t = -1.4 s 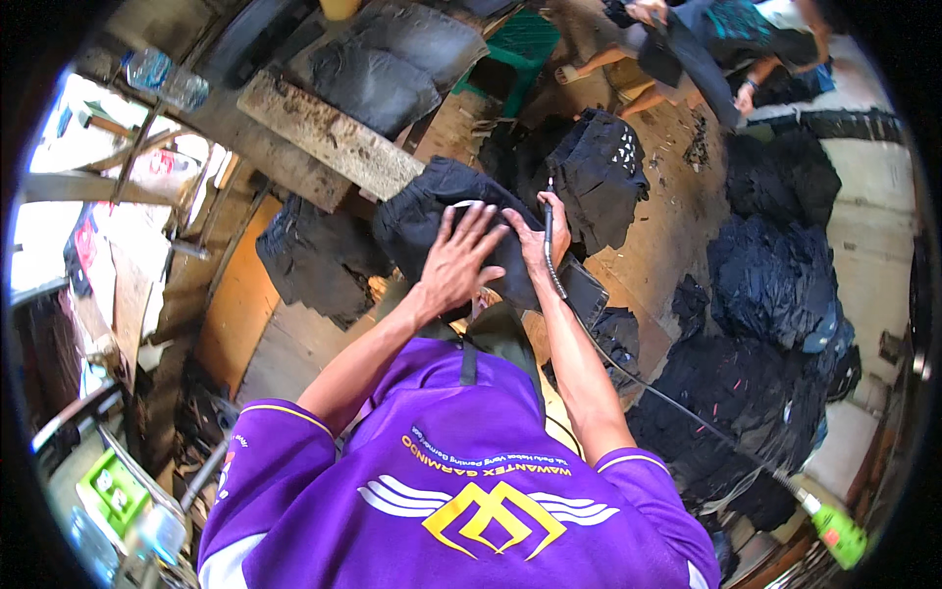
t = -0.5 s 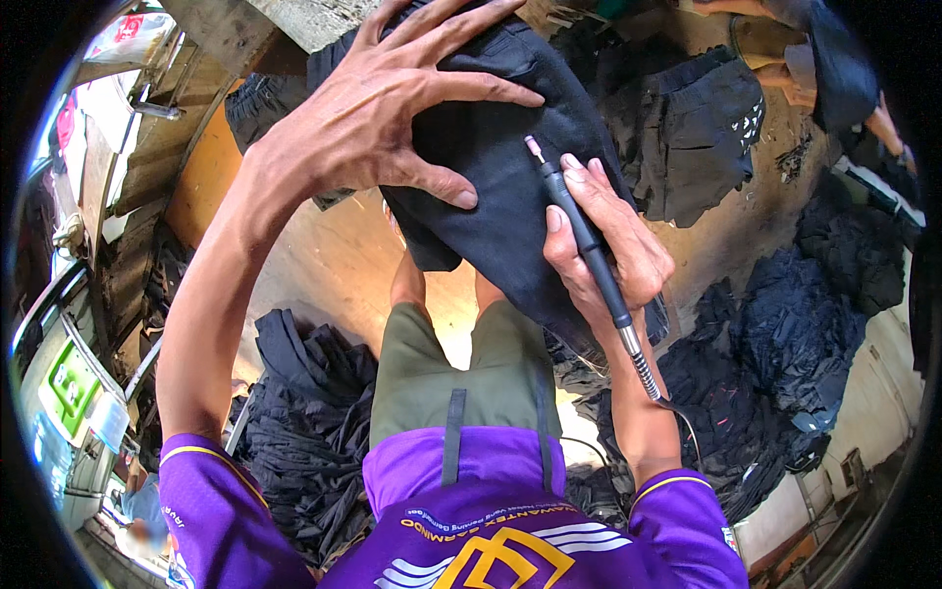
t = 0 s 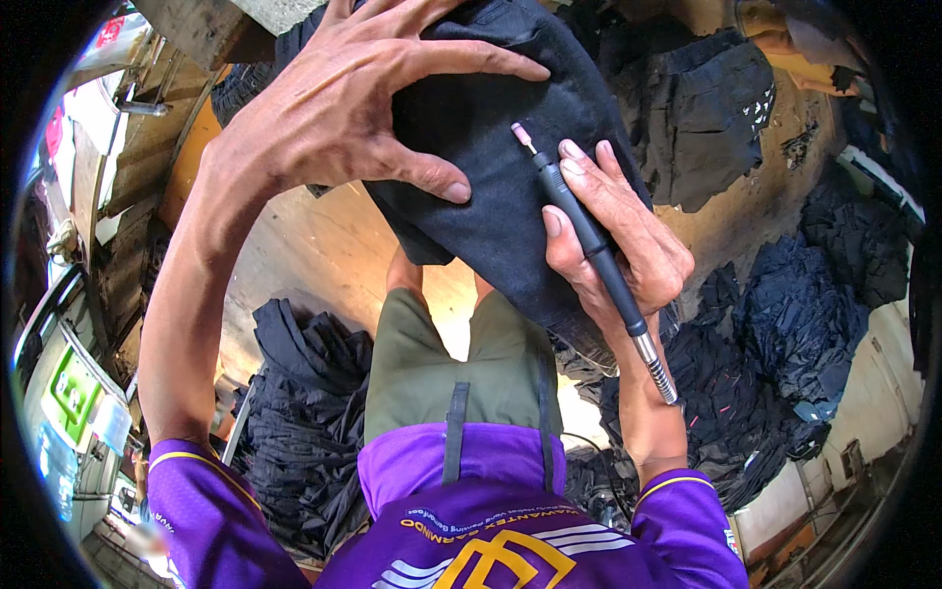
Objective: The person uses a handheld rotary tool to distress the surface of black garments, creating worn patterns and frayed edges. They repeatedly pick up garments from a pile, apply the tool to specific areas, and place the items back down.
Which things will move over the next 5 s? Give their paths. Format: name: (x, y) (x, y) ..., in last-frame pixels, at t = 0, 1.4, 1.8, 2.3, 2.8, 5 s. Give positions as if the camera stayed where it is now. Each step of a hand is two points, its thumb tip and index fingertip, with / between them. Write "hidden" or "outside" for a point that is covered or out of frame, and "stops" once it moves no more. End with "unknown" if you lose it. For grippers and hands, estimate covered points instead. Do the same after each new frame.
black shorts: (493, 133) (496, 131) (492, 137) (505, 147) (517, 156) (466, 126)
black rotary tool handpiece: (592, 243) (609, 225) (612, 245) (621, 276) (620, 286) (658, 256)
right hand: (555, 202)/(567, 160) (586, 193)/(591, 151) (594, 214)/(600, 173) (597, 246)/(615, 206) (591, 259)/(612, 222) (623, 211)/(661, 191)

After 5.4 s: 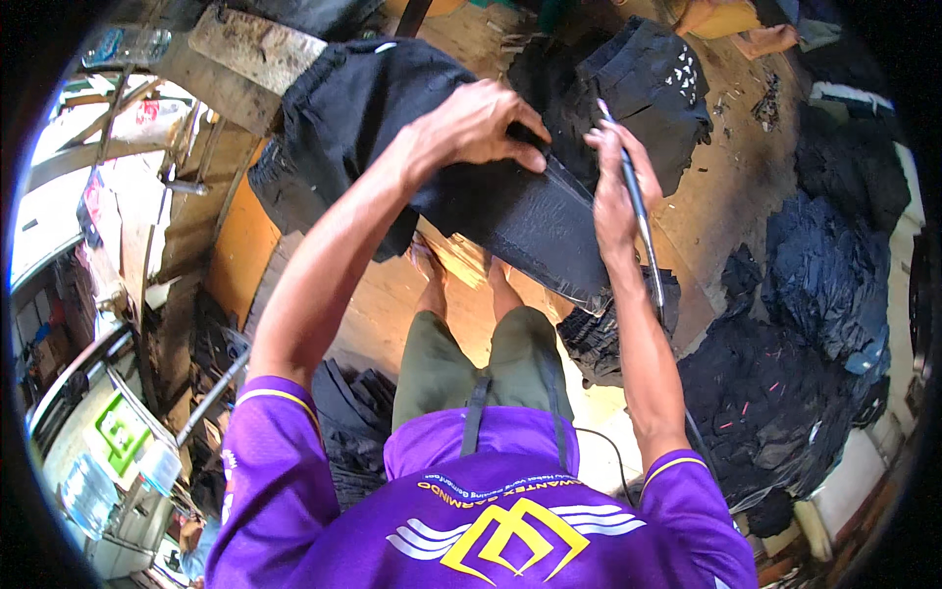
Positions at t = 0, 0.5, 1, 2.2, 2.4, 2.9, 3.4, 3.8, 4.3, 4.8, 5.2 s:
black shorts: (390, 118) (434, 171) (441, 176) (447, 177) (452, 181) (433, 159) (433, 175) (438, 176) stops
black rotary tool handpiece: (633, 188) (556, 242) (552, 242) (550, 244) (579, 224) (555, 256) (532, 273) (543, 265) (532, 272) stops
left hand: (538, 171)/(547, 129) (548, 130)/(537, 116) (549, 131)/(540, 115) (550, 131)/(538, 116) (537, 130)/(533, 100) (450, 227)/(452, 216) stops
right hand: (604, 142)/(603, 128) (533, 228)/(528, 204) (532, 229)/(524, 205) (530, 232)/(523, 207) (557, 220)/(559, 188) (540, 241)/(535, 215) (518, 258)/(507, 232) (525, 253)/(519, 227) (520, 257)/(510, 232) (528, 252)/(521, 224) (526, 256)/(519, 229)

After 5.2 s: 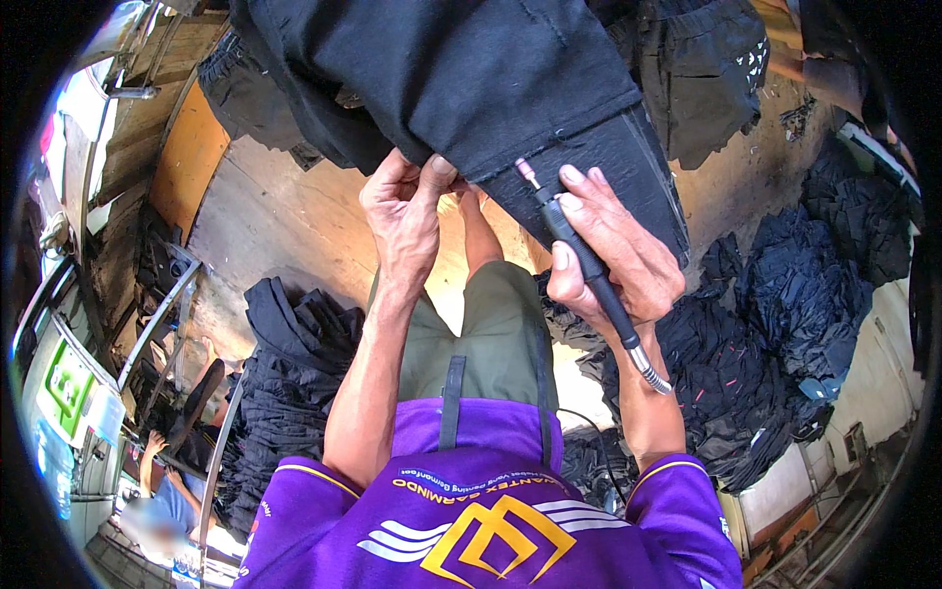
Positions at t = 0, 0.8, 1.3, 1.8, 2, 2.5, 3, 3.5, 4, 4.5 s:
black shorts: (449, 74) (420, 44) (439, 56) (449, 56) (447, 52) (448, 50) (446, 51) stops
black rotary tool handpiece: (586, 265) (628, 186) (670, 258) (609, 256) (613, 254) (632, 246) (640, 233) (634, 238) (611, 256) (634, 240)
right hand: (568, 234)/(573, 193) (590, 147)/(608, 141) (671, 235)/(679, 193) (587, 226)/(592, 188) (590, 224)/(596, 187) (607, 214)/(620, 176) (622, 204)/(638, 164) (615, 209)/(630, 170) (588, 228)/(594, 187) (614, 209)/(629, 171)

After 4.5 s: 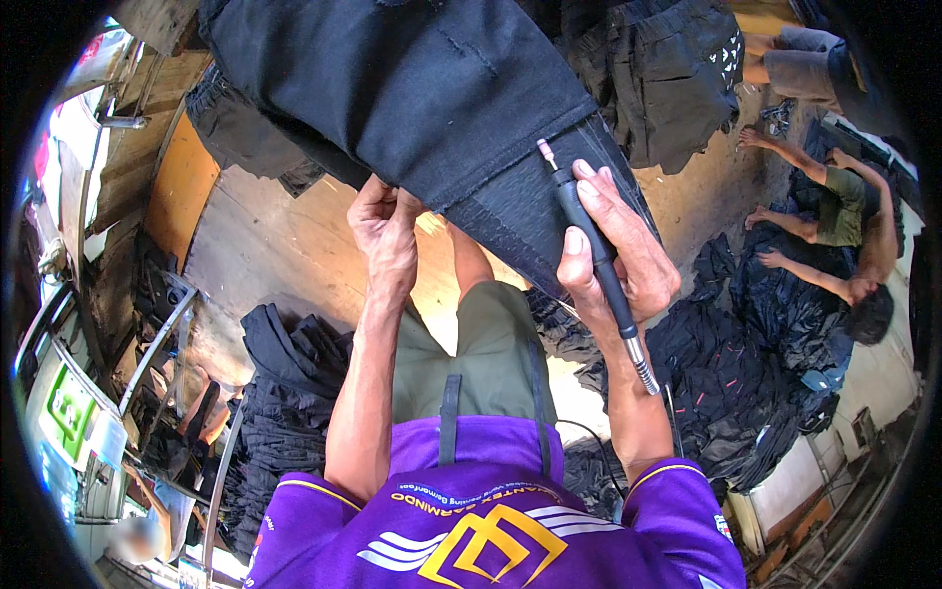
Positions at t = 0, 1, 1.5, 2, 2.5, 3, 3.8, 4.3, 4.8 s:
black shorts: (405, 88) (382, 30) stops
black rotary tool handpiece: (596, 253) (701, 264) (512, 514) hidden hidden hidden hidden hidden hidden
left hand: (411, 186)/(411, 162) (390, 205)/(395, 186) (526, 497)/(551, 459) unknown
right hand: (575, 224)/(586, 184) (694, 257)/(721, 190) (501, 531)/(711, 428) unknown

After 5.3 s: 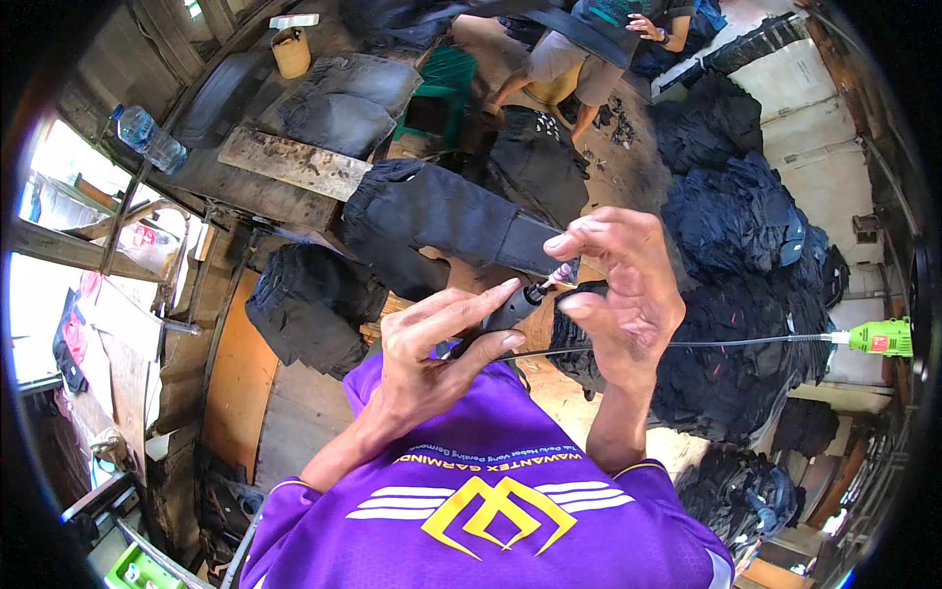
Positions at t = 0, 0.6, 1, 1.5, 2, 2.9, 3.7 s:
black rotary tool handpiece: (508, 312) (509, 326) (522, 322) (525, 311) (461, 272) (451, 236) (440, 222)
green rotary tool motor: (882, 339) (882, 339) (882, 339) (882, 339) (882, 339) (892, 309) (897, 304)
left hand: (516, 343)/(515, 282) (513, 350)/(522, 291) (514, 348)/(525, 293) (518, 336)/(533, 286) (473, 278)/(469, 240) (449, 217)/(445, 184) (441, 207)/(440, 178)
right hand: (568, 288)/(582, 241) (612, 265)/(600, 267) (683, 255)/(678, 256) (651, 252)/(671, 224) (782, 284)/(772, 283) (907, 304)/(913, 318) unknown

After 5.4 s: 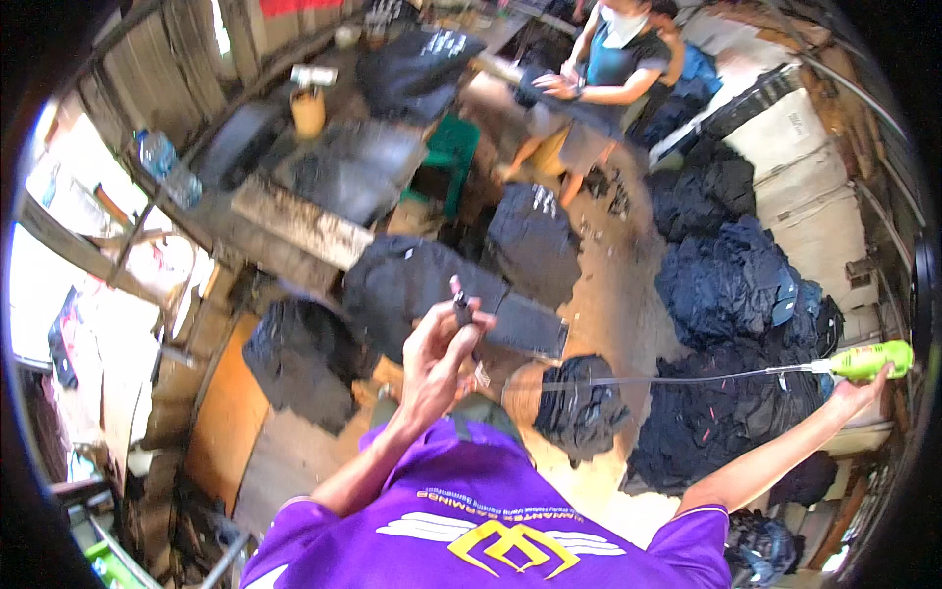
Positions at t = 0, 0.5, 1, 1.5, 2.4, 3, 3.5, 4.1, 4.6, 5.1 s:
black shorts: (405, 287) (405, 287) (405, 287) (430, 287) (480, 298) (477, 281) (449, 285) (440, 288) (432, 283) hidden
black rotary tool handpiece: (464, 314) (544, 300) (530, 286) (520, 295) (565, 293) (521, 311) (485, 308) (494, 301) (463, 303) (465, 305)
green rotary tool motor: (871, 361) (852, 398) hidden hidden hidden hidden hidden hidden hidden hidden
left hand: (474, 333)/(473, 308) (547, 303)/(545, 299) (378, 284)/(335, 264) (374, 273)/(351, 265) (445, 267)/(421, 253) (445, 299)/(433, 295) (411, 262)/(387, 234) (426, 295)/(421, 275) (431, 306)/(419, 278) unknown
right hand: (886, 370)/(887, 358) (568, 312)/(537, 290) (506, 276)/(516, 267) (506, 284)/(511, 275) (549, 290)/(554, 282) (497, 322)/(517, 294) (461, 327)/(482, 292) (477, 297)/(473, 286) (448, 303)/(439, 292) (449, 305)/(440, 295)

